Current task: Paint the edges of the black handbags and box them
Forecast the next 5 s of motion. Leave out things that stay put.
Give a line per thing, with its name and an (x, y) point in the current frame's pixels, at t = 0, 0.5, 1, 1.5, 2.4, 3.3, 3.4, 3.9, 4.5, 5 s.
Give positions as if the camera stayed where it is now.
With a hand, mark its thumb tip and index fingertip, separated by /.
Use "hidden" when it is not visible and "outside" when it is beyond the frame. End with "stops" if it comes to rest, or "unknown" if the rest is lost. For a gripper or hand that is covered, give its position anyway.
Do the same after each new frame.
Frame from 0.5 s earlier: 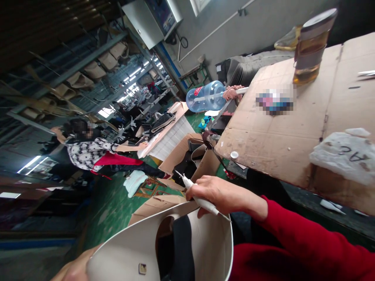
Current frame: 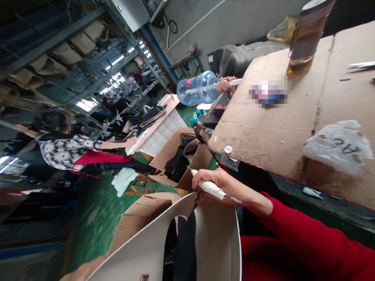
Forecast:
white edge-paint applicator pen: (212, 189) (215, 193) (209, 186) (208, 182) (260, 144) (248, 149) (250, 148) (261, 142) (241, 151) (236, 153)
black handbag with beige lining: (182, 246) (202, 239) (197, 227) (203, 222) (224, 200) (229, 194) (229, 194) (228, 197) (225, 203) (224, 206)
right hand: (196, 199)/(195, 192) (202, 201)/(202, 195) (194, 189)/(198, 185) (195, 183)/(198, 178) (242, 144)/(243, 143) (234, 150)/(236, 149) (234, 149)/(236, 148) (243, 144)/(244, 145) (228, 155)/(231, 162) (224, 158)/(229, 167)

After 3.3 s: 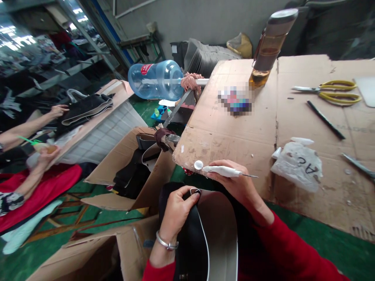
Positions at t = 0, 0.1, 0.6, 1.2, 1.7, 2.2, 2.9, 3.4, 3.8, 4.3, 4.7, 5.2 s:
white edge-paint applicator pen: (225, 171) (227, 170) (242, 166) (220, 179) (214, 181) (203, 181) (225, 167) (226, 167) (235, 169) (212, 187) (206, 186) (235, 170)
black handbag with beige lining: (205, 234) (205, 235) (204, 243) (202, 257) (200, 266) (202, 268) (200, 255) (201, 251) (198, 253) (196, 261) (196, 262) (195, 265)
left hand: (200, 193)/(200, 193) (199, 193)/(199, 193) (200, 198)/(199, 198) (196, 206)/(197, 205) (196, 211)/(197, 212) (197, 218)/(197, 219) (192, 202)/(193, 202) (191, 198)/(191, 197) (188, 201)/(188, 199) (185, 206)/(186, 203) (186, 206)/(186, 204) (182, 209)/(182, 207)
right hand: (208, 173)/(210, 169) (210, 171)/(210, 169) (222, 168)/(221, 166) (205, 187)/(207, 192) (199, 192)/(205, 199) (190, 195)/(199, 200) (210, 170)/(210, 169) (210, 171)/(210, 169) (215, 171)/(214, 170) (197, 199)/(199, 199) (191, 198)/(195, 201) (218, 171)/(217, 169)

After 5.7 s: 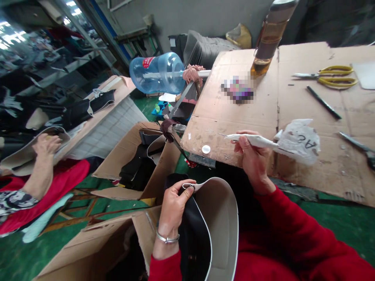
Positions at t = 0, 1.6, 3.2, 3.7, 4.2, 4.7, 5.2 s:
white edge-paint applicator pen: (255, 140) (192, 199) (202, 183) (203, 184) (202, 206) (195, 198) (196, 191)
black handbag with beige lining: (208, 229) (137, 254) (155, 242) (174, 273) outside (176, 267) (195, 253)
left hand: (194, 185)/(195, 182) outside (96, 263)/(99, 258) unknown
right hand: (240, 137)/(238, 136) (183, 208)/(178, 195) (187, 186)/(194, 181) (188, 193)/(193, 183) (185, 218)/(192, 208) (177, 204)/(184, 197) (181, 196)/(186, 190)

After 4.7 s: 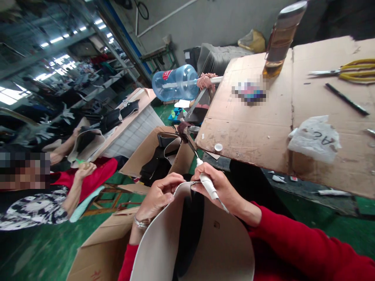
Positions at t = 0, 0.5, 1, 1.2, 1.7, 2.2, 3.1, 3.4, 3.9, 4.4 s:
white edge-paint applicator pen: (207, 183) (209, 178) (213, 177) (229, 171) (246, 143) (241, 147) (246, 144) (245, 145) (246, 143) (247, 142)
black handbag with beige lining: (192, 234) (207, 227) (213, 226) (218, 217) (228, 201) (228, 195) (228, 200) (230, 202) (233, 203) (229, 199)
left hand: (175, 197)/(186, 185) (196, 196)/(197, 176) (202, 183)/(203, 179) (206, 180)/(208, 178) (217, 168)/(214, 170) (217, 161)/(216, 163) (222, 164)/(222, 166) (224, 165)/(223, 166) (225, 169)/(225, 172) (216, 163)/(216, 161)
right hand: (192, 187)/(198, 183) (196, 182)/(200, 177) (200, 177)/(202, 177) (213, 167)/(210, 158) (229, 144)/(231, 144) (226, 150)/(227, 148) (231, 149)/(232, 154) (231, 150)/(233, 156) (233, 146)/(235, 156) (232, 143)/(232, 145)

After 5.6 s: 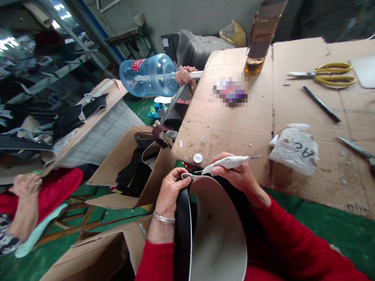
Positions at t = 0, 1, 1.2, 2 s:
white edge-paint applicator pen: (230, 162) (225, 164) (225, 164) (239, 159)
black handbag with beige lining: (210, 229) (211, 230) (211, 233) (199, 238)
left hand: (193, 178)/(187, 174) (197, 178)/(189, 174) (198, 178)/(189, 175) (165, 193)/(154, 189)
right hand: (211, 168)/(211, 167) (210, 173)/(208, 171) (208, 176)/(207, 172) (220, 160)/(219, 158)

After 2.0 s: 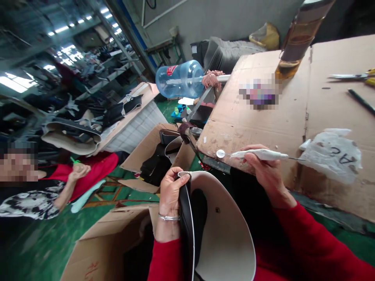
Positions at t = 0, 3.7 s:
white edge-paint applicator pen: (264, 155) (144, 205)
black handbag with beige lining: (214, 226) (147, 163)
left hand: (191, 175)/(181, 172) (149, 259)/(151, 260)
right hand: (244, 153)/(243, 152) (140, 209)/(141, 204)

